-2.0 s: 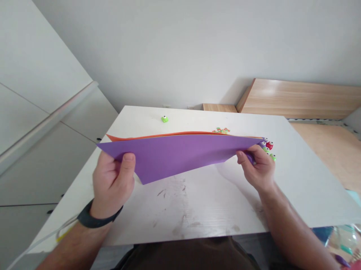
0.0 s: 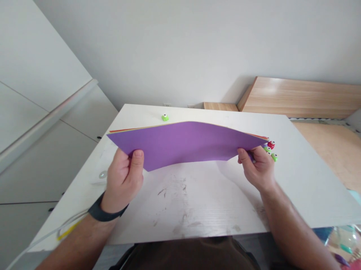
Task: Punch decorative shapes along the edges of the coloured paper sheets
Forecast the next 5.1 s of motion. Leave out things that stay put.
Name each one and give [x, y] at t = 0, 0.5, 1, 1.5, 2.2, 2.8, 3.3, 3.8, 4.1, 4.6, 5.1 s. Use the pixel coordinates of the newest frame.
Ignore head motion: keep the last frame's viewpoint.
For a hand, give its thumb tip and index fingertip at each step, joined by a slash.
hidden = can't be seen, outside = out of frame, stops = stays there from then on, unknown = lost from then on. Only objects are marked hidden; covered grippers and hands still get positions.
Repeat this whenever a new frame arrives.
left hand: [142, 151]/[147, 144] [144, 152]/[146, 140] [146, 151]/[148, 142] [148, 152]/[152, 143] stops

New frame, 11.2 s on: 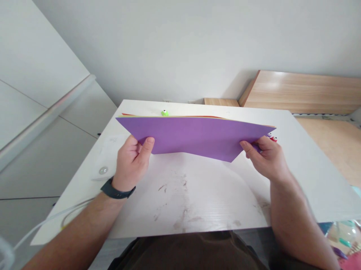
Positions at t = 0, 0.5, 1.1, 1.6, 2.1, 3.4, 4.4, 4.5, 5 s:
stack of coloured paper sheets, purple on top: [192, 136] [192, 135] [192, 133] [192, 130] [193, 128] stops
left hand: [153, 140]/[150, 133] [154, 139]/[153, 130] [155, 140]/[154, 133] [154, 141]/[154, 134] [154, 141]/[154, 134] [155, 142]/[156, 136] [157, 142]/[157, 140] [158, 142]/[158, 140] [156, 142]/[157, 135]

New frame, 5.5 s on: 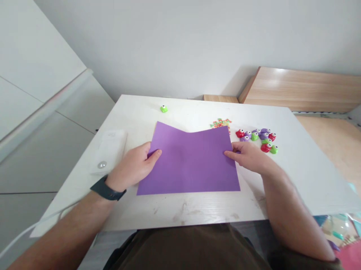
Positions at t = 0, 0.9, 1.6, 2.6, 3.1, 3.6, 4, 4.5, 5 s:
stack of coloured paper sheets, purple on top: [190, 161] [187, 174] [186, 176] stops
purple frog-shaped paper punch: [244, 139] [244, 139] [237, 136] [226, 135] [227, 134] [226, 137] [227, 136] [226, 138] [224, 139]
right hand: [226, 152]/[233, 158] [222, 161]/[227, 167] [234, 138]/[232, 132] [225, 139]/[227, 132] [229, 137]/[228, 130] [227, 140]/[227, 133] [227, 140]/[228, 134] [225, 141]/[227, 136] [221, 141]/[222, 136]

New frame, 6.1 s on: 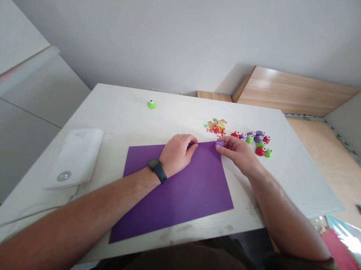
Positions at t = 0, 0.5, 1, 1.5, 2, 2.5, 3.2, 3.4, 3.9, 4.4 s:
left hand: [197, 145]/[197, 145] [197, 145]/[197, 145] [200, 148]/[199, 143] [220, 156]/[213, 138] [227, 157]/[222, 147] [224, 155]/[220, 149] [212, 144]/[215, 144] stops

